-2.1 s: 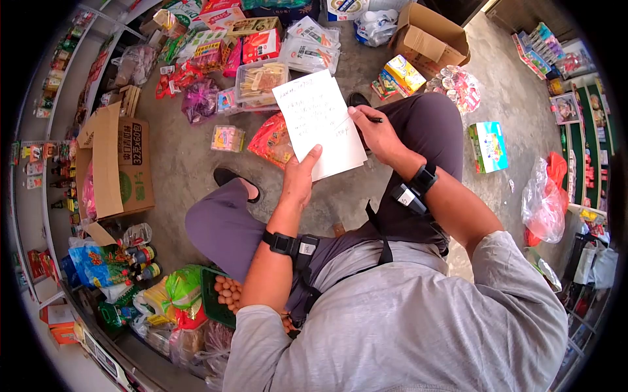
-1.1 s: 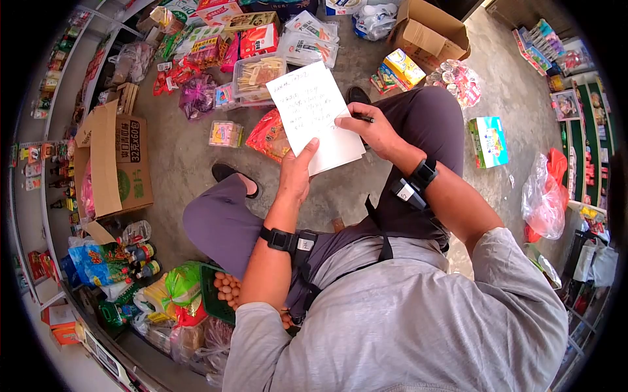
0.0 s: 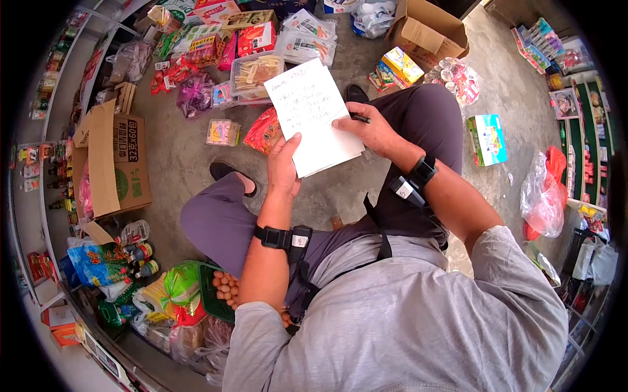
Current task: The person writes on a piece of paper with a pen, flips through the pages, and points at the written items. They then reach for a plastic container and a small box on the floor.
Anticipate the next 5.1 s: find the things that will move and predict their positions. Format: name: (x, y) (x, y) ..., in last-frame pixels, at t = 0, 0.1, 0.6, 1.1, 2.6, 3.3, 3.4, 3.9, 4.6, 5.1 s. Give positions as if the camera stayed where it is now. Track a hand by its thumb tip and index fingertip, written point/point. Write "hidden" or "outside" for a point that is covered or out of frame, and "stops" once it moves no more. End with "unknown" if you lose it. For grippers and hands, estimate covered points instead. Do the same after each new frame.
white handwritten paper sheets: (314, 117) (314, 115) (422, 144) (418, 150) (415, 150) (416, 150) (416, 150) (415, 151) (367, 127) (328, 140)
black pen: (360, 118) (361, 116) (528, 182) (441, 148) (431, 165) (433, 171) (430, 172) (469, 173) (448, 128) (369, 131)
left hand: (298, 134)/(304, 126) (298, 133)/(305, 126) (398, 150)/(404, 148) (392, 144)/(394, 146) (386, 148)/(389, 143) (386, 153)/(391, 144) (387, 153)/(392, 145) (384, 155)/(389, 145) (335, 141)/(339, 132) (305, 156)/(307, 150)
right hand: (335, 123)/(333, 119) (336, 121)/(334, 118) (525, 138)/(498, 118) (419, 143)/(416, 131) (415, 159)/(417, 149) (417, 168)/(418, 158) (415, 168)/(416, 158) (450, 144)/(450, 130) (423, 104)/(424, 85) (346, 132)/(342, 133)

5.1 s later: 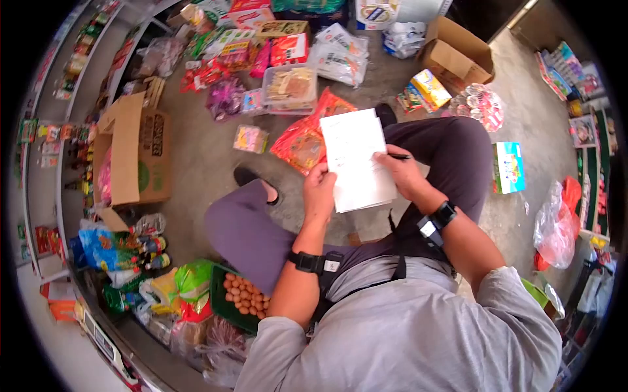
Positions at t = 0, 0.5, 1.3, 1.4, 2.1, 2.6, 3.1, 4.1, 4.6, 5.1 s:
left hand: (334, 174)/(336, 168) (346, 172)/(349, 168) stops

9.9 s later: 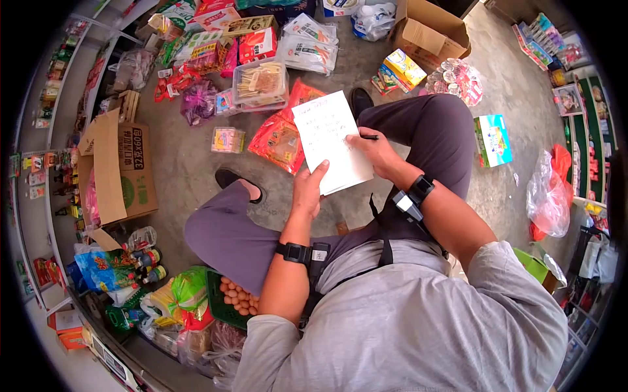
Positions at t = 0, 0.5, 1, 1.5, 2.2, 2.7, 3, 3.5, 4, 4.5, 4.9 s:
white handwritten paper sheets: (332, 143) (332, 143) (332, 143) (332, 142) (334, 142) (333, 143) (334, 143) (333, 143) (345, 125) (338, 135) (340, 135)
black pen: (368, 136) (369, 137) (369, 136) (369, 137) (368, 137) (369, 138) (368, 137) (368, 137) (382, 129) (373, 133) (375, 133)
right hand: (348, 137)/(345, 139) (347, 138)/(345, 139) (348, 138)/(344, 138) (348, 138)/(344, 138) (348, 138)/(345, 138) (348, 139)/(344, 139) (348, 139)/(344, 140) (347, 139)/(344, 140) (362, 124)/(360, 125) (356, 131)/(353, 132) (357, 132)/(354, 132)

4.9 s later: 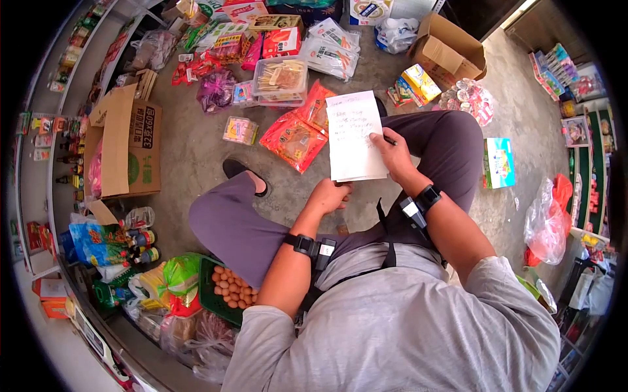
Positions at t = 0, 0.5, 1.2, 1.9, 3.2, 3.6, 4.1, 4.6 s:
left hand: (350, 188)/(351, 186) (341, 183)/(343, 182) (333, 163)/(336, 166) stops

